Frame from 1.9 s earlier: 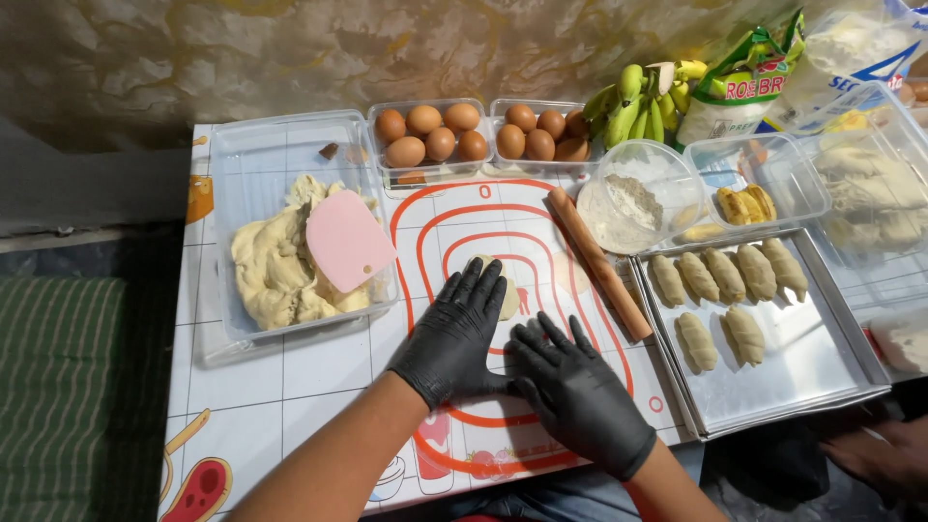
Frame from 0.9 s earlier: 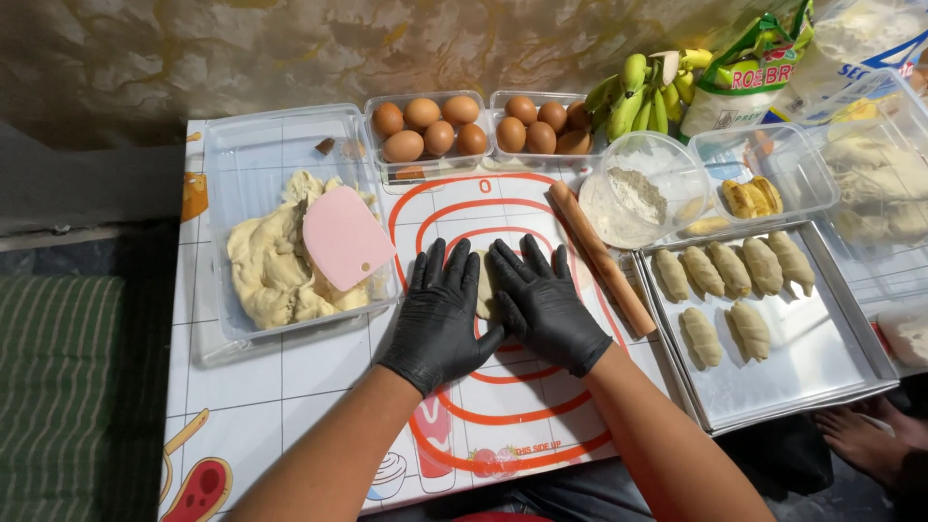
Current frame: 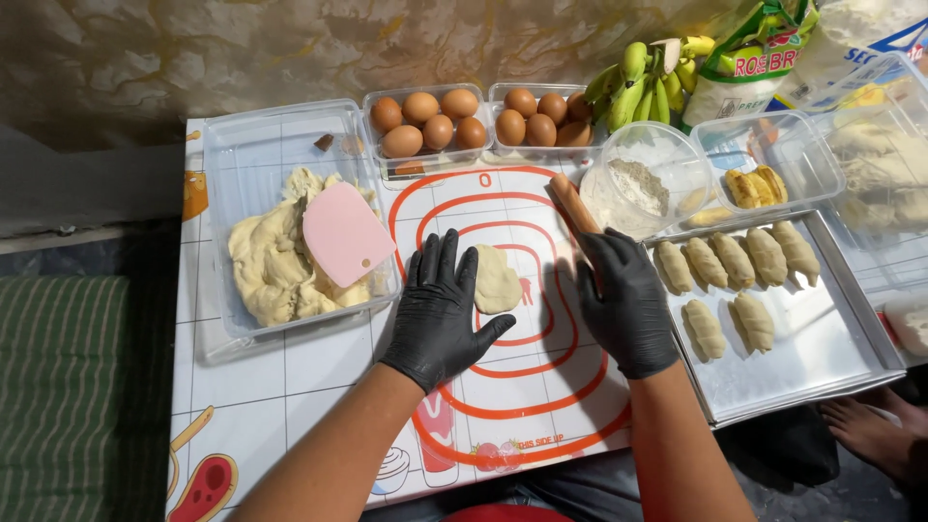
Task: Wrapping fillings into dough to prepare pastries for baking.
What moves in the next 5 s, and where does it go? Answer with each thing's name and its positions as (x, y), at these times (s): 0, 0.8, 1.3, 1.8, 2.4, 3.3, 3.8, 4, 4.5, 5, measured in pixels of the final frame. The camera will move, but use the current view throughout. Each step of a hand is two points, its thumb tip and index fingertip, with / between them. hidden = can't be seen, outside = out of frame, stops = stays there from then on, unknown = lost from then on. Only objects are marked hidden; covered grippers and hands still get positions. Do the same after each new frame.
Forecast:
wooden rolling pin: (594, 244) (508, 265) (505, 273) (505, 296) (503, 299) (510, 323) (511, 342) (512, 355) (515, 326) (507, 299)
left hand: (514, 321)/(470, 250) (511, 318)/(481, 242) (511, 332)/(472, 255) (503, 390)/(481, 304) (476, 248)/(476, 204) (504, 289)/(465, 228) (521, 344)/(482, 267) (523, 374)/(488, 291) (455, 357)/(469, 313) (407, 284)/(415, 257)
right hand: (577, 267)/(577, 236) (526, 265)/(509, 227) (522, 251)/(521, 215) (525, 297)/(523, 251) (513, 260)/(516, 219) (522, 299)/(517, 257) (526, 336)/(525, 285) (529, 361)/(533, 305) (543, 325)/(533, 305) (445, 306)/(460, 241)

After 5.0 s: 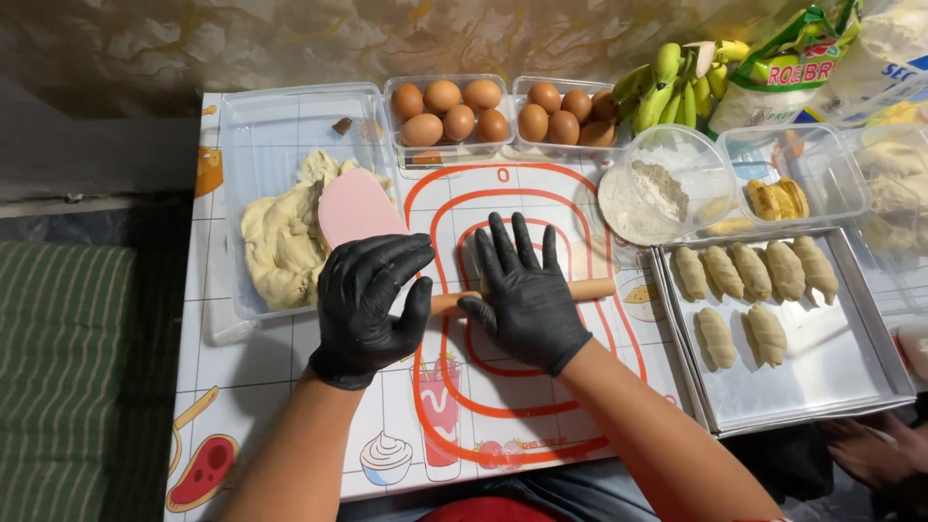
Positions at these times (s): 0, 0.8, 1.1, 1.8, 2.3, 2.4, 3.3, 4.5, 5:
wooden rolling pin: (522, 297) (514, 285) (500, 253) (497, 228) (507, 221) (512, 233) (513, 300) (507, 287) (505, 284)
left hand: (427, 277)/(438, 250) (423, 286)/(425, 250) (426, 285)/(428, 252) (433, 287)/(434, 256) (437, 291)/(438, 264) (436, 292)/(438, 262) (450, 300)/(449, 267) (447, 296)/(448, 267) (443, 293)/(443, 264)
right hand: (458, 301)/(478, 235) (449, 283)/(463, 213) (453, 196)/(446, 161) (470, 235)/(470, 190) (503, 232)/(491, 209) (507, 246)/(496, 220) (477, 398)/(487, 293) (465, 362)/(479, 269) (456, 356)/(480, 258)

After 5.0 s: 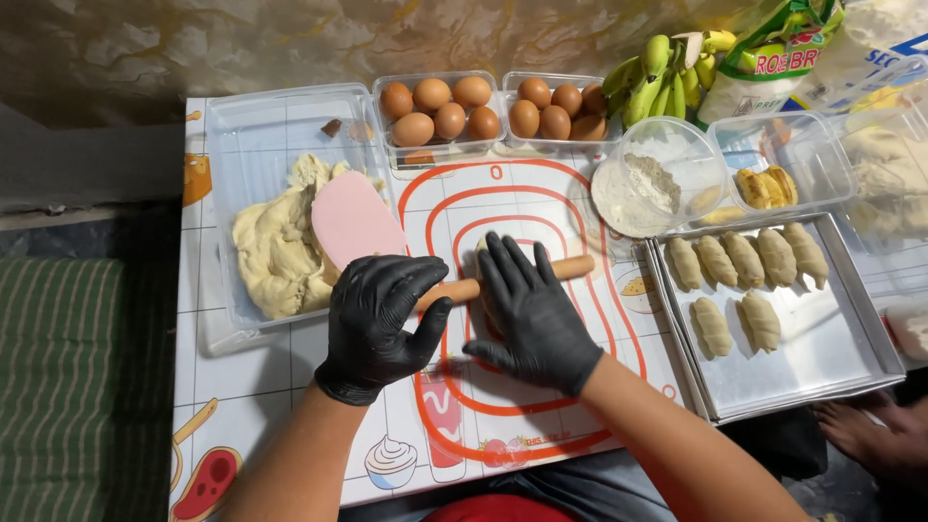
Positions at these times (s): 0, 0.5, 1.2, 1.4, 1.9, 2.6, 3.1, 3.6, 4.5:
wooden rolling pin: (505, 283) (499, 253) (506, 275) (497, 242) (513, 294) (510, 294) (509, 300) (494, 238) (503, 278)
right hand: (458, 357)/(478, 258) (451, 273)/(469, 207) (461, 327)/(487, 246) (441, 238)/(471, 180) (472, 387)/(497, 287) (472, 394)/(496, 283) (474, 424)/(492, 305) (452, 243)/(474, 174) (471, 371)/(474, 258)

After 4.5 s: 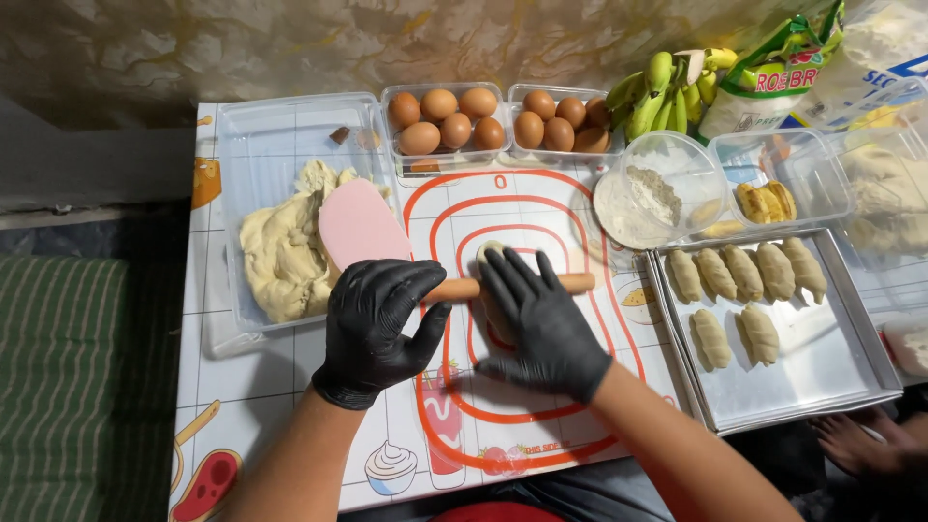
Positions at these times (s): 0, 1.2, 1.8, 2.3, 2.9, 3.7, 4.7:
wooden rolling pin: (506, 287) (580, 248) (601, 258) stops
pink dough scraper: (362, 229) (364, 234) (364, 238) (513, 291) (535, 233) (523, 240) (540, 273)
left hand: (444, 299)/(443, 271) (371, 246)/(360, 226) (368, 248)/(305, 182) (503, 297)/(490, 270) (516, 293)/(496, 238) (506, 279)/(497, 239) (499, 280)/(499, 238)
right hand: (473, 378)/(478, 267) (564, 261)/(566, 229) (569, 260)/(581, 226) (518, 299)/(523, 273) (545, 242)/(555, 189) (528, 251)/(542, 199) (546, 287)/(557, 229)

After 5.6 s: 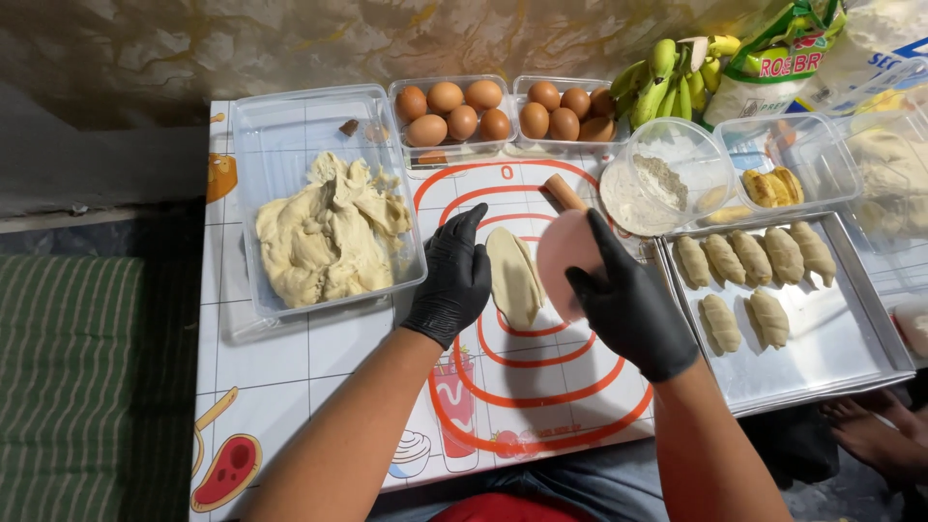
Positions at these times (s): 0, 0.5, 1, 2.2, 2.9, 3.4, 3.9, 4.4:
pink dough scraper: (571, 262) (475, 236) (465, 251) (641, 311) (712, 288) stops
thin dough strip: hidden hidden hidden (501, 291) (503, 288) (501, 280) (505, 284) (533, 309)
thin dough strip: (532, 273) (532, 273) (532, 273) (532, 273) (561, 278) (550, 272) (564, 257) (614, 291)
left hand: (477, 254)/(483, 207) (467, 246)/(472, 202) (469, 246)/(477, 202) (495, 262)/(489, 238) (499, 261)/(497, 251) (487, 240)/(494, 229) (488, 245)/(493, 231) (507, 259)/(508, 244)
right hand: (576, 278)/(593, 216) (513, 241)/(523, 183) (513, 258)/(521, 200) (631, 320)/(648, 263) (544, 257)/(534, 233) (532, 247)/(532, 237) (553, 223)/(542, 211) (581, 261)/(567, 234)

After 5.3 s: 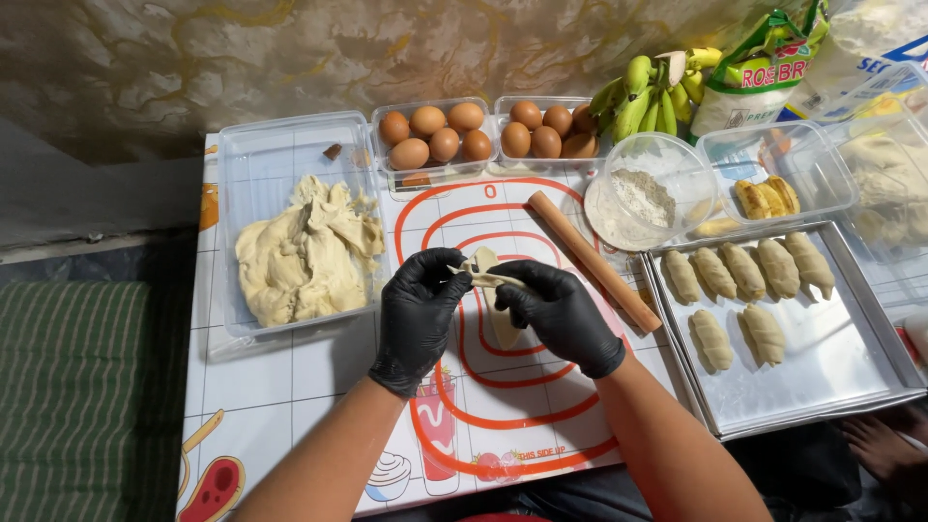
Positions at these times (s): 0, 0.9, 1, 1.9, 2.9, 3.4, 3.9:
thin dough strip: (480, 277) (457, 302) (456, 306) (405, 279) hidden hidden hidden
thin dough strip: (497, 280) hidden hidden (414, 285) hidden hidden hidden
left hand: (467, 271)/(459, 253) (466, 266)/(478, 258) (460, 264)/(480, 279) (385, 245)/(424, 280) (464, 286)/(458, 277) (485, 284)/(457, 237) (500, 267)/(503, 267)
right hand: (495, 289)/(488, 272) (605, 254)/(615, 212) (597, 254)/(604, 213) (560, 264)/(550, 227) (488, 258)/(490, 250) (493, 245)/(491, 240) (508, 232)/(495, 216)

